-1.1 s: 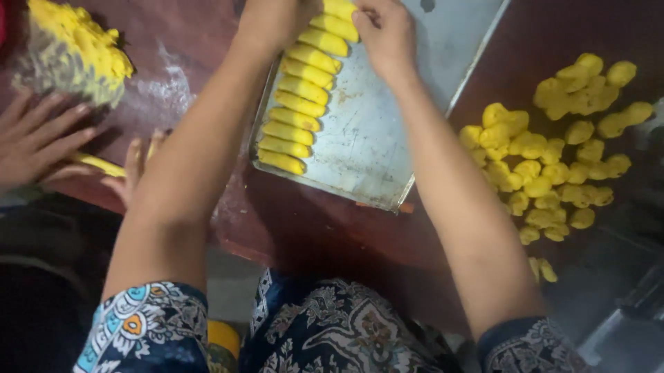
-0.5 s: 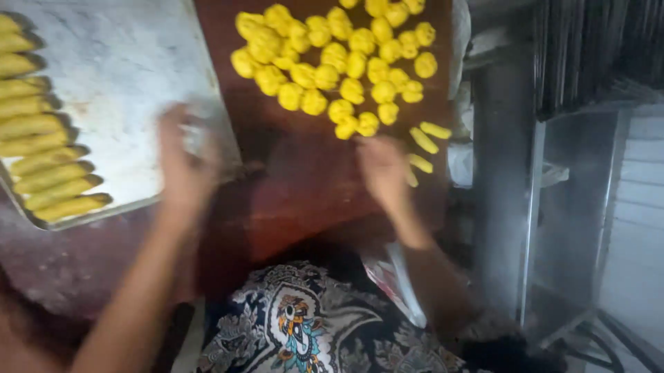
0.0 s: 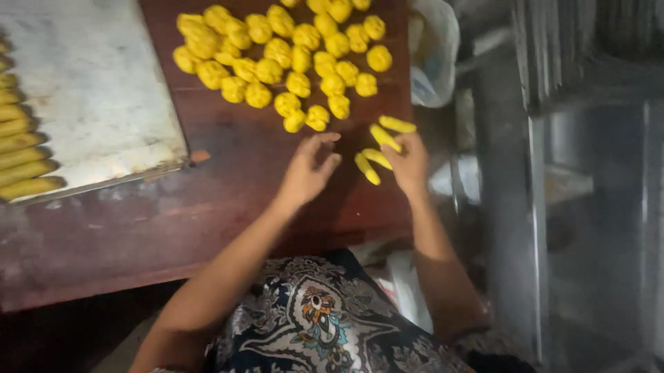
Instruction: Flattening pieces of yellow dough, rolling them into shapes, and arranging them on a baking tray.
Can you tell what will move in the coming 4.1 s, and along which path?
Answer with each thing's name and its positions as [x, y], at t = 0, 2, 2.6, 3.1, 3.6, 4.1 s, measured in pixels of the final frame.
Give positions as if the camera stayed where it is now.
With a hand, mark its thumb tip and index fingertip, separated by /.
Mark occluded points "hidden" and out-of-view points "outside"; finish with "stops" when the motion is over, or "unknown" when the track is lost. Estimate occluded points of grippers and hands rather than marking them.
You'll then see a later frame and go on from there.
yellow dough roll: [385, 138] outside outside stops
yellow dough roll: [397, 124] hidden outside outside outside outside
left hand: [338, 156]/[336, 135] outside outside unknown
right hand: [383, 145]/[394, 139] outside outside outside outside outside

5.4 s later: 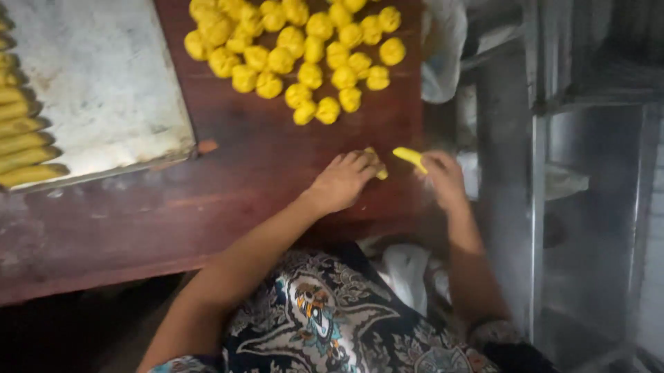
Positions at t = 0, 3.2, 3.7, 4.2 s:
left hand: [359, 183]/[380, 166] outside unknown

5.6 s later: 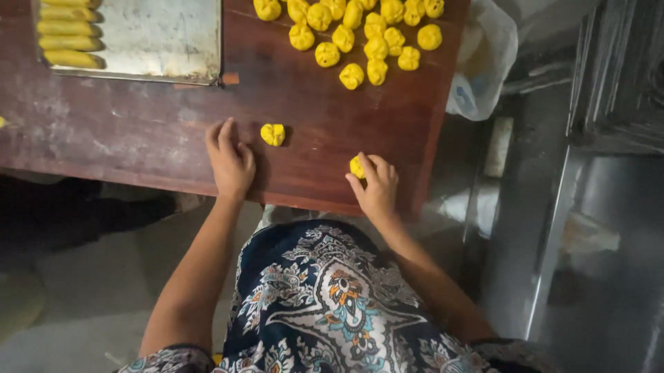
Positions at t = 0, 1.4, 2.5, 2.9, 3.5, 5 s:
yellow dough piece: [359, 166] [343, 157] [304, 156] [313, 167] [310, 189] [369, 160]
yellow dough piece: [273, 134] [273, 134] [273, 134] [273, 134] [273, 134] [324, 162]
left hand: [242, 148]/[237, 120] [306, 189]/[312, 164] [287, 153]/[279, 147] [294, 166]/[286, 157] [234, 165]/[220, 148] [246, 150]/[225, 123]
right hand: [350, 173]/[362, 156] [368, 176]/[360, 154] [300, 154]/[302, 142] [306, 165]/[304, 150] [290, 205]/[297, 169] [272, 129]/[271, 92]

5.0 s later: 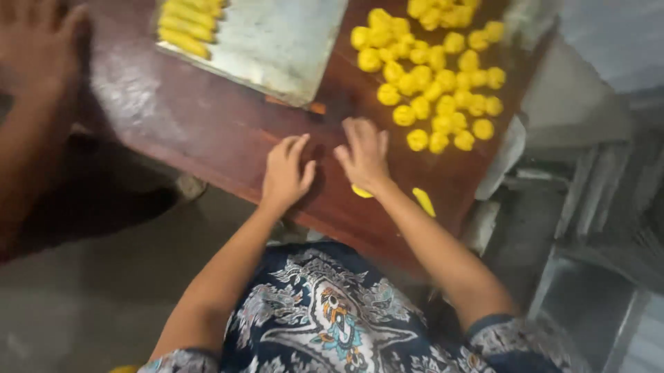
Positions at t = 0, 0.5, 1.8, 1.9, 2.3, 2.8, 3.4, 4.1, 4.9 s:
yellow dough piece: [362, 190] hidden [324, 189] [324, 179] [313, 188] [334, 228] [355, 239] [452, 193] [460, 188]
yellow dough piece: [417, 139] [417, 139] [417, 139] [417, 139] [417, 139] [417, 139] [417, 139] [358, 160] [361, 181]
left hand: [312, 160]/[305, 132] [307, 159]/[302, 132] [323, 164]/[320, 155] [323, 169]/[319, 156] [304, 168]/[290, 139] [266, 161]/[260, 139] [400, 147]/[406, 118] [355, 168]/[340, 137] [310, 167]/[300, 144]
right hand: [337, 148]/[348, 116] [343, 155]/[356, 129] [334, 166]/[340, 156] [331, 172]/[334, 153] [319, 155]/[326, 131] [318, 245]/[324, 211] [353, 234]/[353, 220] [396, 157]/[419, 135] [348, 129]/[362, 106]

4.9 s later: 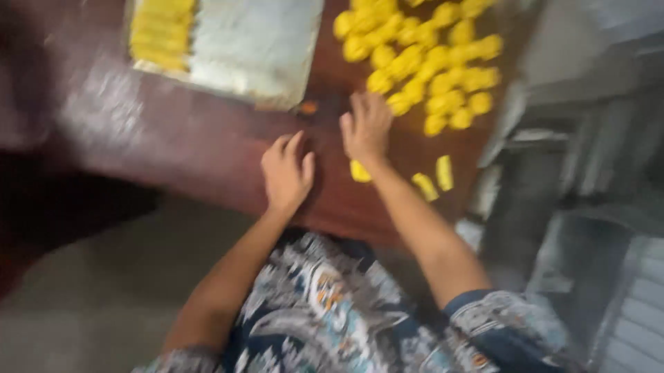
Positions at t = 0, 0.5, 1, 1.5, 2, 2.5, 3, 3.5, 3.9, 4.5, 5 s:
yellow dough piece: [360, 170] [358, 160] [353, 141] [360, 148] [361, 171] [374, 169] [398, 191] [421, 213] [444, 183] [467, 191] [467, 191]
yellow dough piece: [398, 104] [398, 104] [398, 104] [398, 104] [398, 104] [398, 104] [398, 104] [404, 113] [357, 147] [367, 170] [374, 188]
left hand: [310, 157]/[298, 135] [333, 188]/[343, 165] [339, 190]/[346, 166] [355, 137]/[359, 129] [350, 157]/[350, 145] [333, 150]/[329, 125] [336, 156]/[340, 139] [405, 137]/[412, 107] [373, 146]/[361, 132] [324, 161]/[313, 139] [332, 167]/[322, 146]
right hand: [346, 119]/[358, 95] [374, 163]/[381, 141] [360, 192]/[355, 170] [367, 140]/[372, 132] [361, 163]/[366, 148] [356, 122]/[378, 98] [361, 127]/[390, 102] [410, 209]/[419, 196] [435, 168]/[453, 153] [350, 151]/[368, 122] [355, 140]/[373, 112]

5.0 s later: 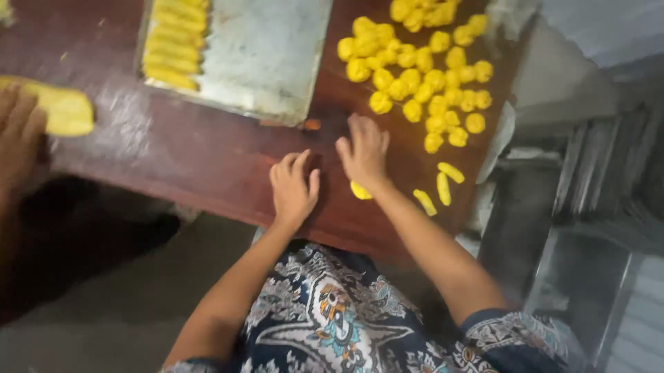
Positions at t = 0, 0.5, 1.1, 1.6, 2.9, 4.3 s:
yellow dough piece: [360, 190] [359, 182] [358, 174] [350, 184] hidden [480, 175]
yellow dough piece: [381, 103] [381, 103] [381, 103] [381, 103] [381, 103] [357, 160]
left hand: [315, 170]/[304, 149] [309, 166]/[300, 144] [336, 208]/[341, 183] [337, 161]/[338, 140] [301, 161]/[300, 141] [346, 146]/[336, 131]
right hand: [338, 142]/[355, 114] [338, 157]/[350, 130] [350, 205]/[347, 185] [349, 162]/[350, 141] [326, 169]/[345, 141] [414, 197]/[422, 181]

